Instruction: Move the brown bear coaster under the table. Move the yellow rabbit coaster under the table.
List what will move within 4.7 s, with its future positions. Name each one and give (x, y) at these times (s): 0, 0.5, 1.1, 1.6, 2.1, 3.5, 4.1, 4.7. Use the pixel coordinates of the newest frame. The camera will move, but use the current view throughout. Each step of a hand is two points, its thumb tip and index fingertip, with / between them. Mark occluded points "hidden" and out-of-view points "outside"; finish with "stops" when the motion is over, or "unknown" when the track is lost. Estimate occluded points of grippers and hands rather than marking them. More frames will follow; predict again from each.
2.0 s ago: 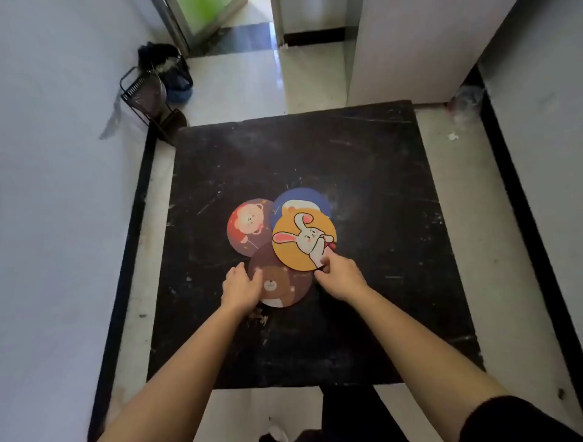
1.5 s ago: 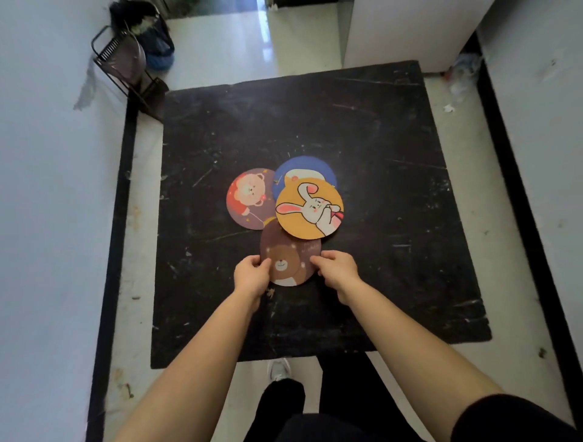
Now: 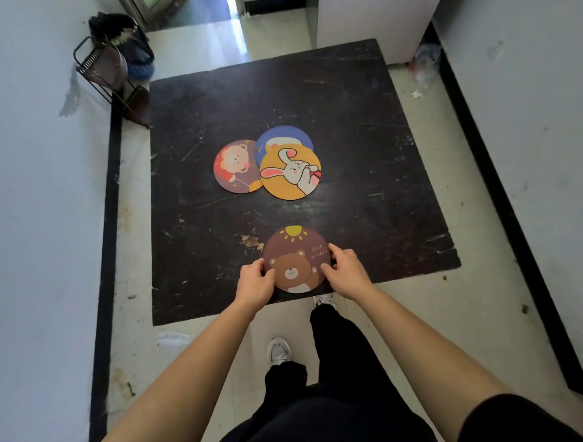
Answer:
yellow rabbit coaster: (291, 171) (291, 171) (291, 171) (291, 171) (291, 171) (295, 146) (369, 112) (384, 141)
left hand: (271, 268)/(268, 258) (215, 69)/(178, 16) (480, 6)/outside outside outside (320, 157)/(308, 186) (382, 129)/(371, 133) (401, 159)/(402, 152)
right hand: (323, 263)/(331, 243) (358, 75)/outside outside outside outside (302, 118)/(303, 119) (371, 66)/(367, 76) (382, 111)/(375, 121)

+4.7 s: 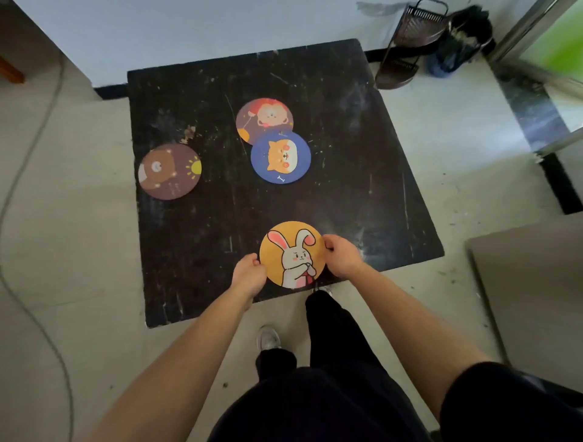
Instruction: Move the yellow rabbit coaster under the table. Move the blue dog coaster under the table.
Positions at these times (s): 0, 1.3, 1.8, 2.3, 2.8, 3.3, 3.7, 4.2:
blue dog coaster: (281, 157) (281, 157) (281, 157) (281, 157) (281, 157) (281, 157) (281, 153) (299, 131)
left hand: (263, 266)/(264, 263) (262, 195)/(247, 177) (338, 153)/(312, 126) (501, 82)/(464, 61) (404, 55)/(371, 54) (311, 125)/(290, 144) (280, 159)/(279, 189) (309, 146)/(302, 156)
right hand: (322, 248)/(317, 246) (352, 191)/(366, 165) (416, 156)/(429, 120) (559, 70)/(562, 35) (460, 18)/outside (317, 70)/(300, 60) (280, 128)/(267, 131) (290, 105)/(285, 113)

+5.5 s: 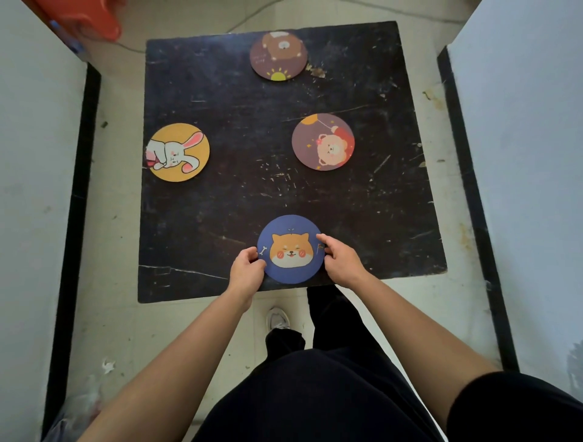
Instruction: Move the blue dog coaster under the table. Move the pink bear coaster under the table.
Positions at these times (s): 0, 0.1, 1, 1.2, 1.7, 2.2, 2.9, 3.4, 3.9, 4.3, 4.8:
pink bear coaster: (323, 141) (323, 141) (323, 141) (323, 141) (323, 141) (323, 141) (323, 140) (326, 131) (383, 132) (390, 138) (390, 139)
left hand: (261, 261)/(256, 250) (262, 260)/(257, 249) (353, 142)/(321, 96) (411, 128)/(381, 89) (509, 88)/(463, 67) (412, 63)/(373, 66) (339, 151)/(336, 168) (333, 146)/(341, 146) (394, 149)/(395, 155) (413, 154)/(418, 155) (412, 147)/(397, 157)
right hand: (325, 254)/(320, 235) (325, 253)/(320, 234) (437, 151)/(476, 100) (489, 130)/(520, 79) (582, 54)/outside (458, 11)/outside (322, 107)/(302, 108) (324, 101)/(321, 104) (378, 97)/(368, 102) (396, 103)/(375, 107) (405, 100)/(383, 115)

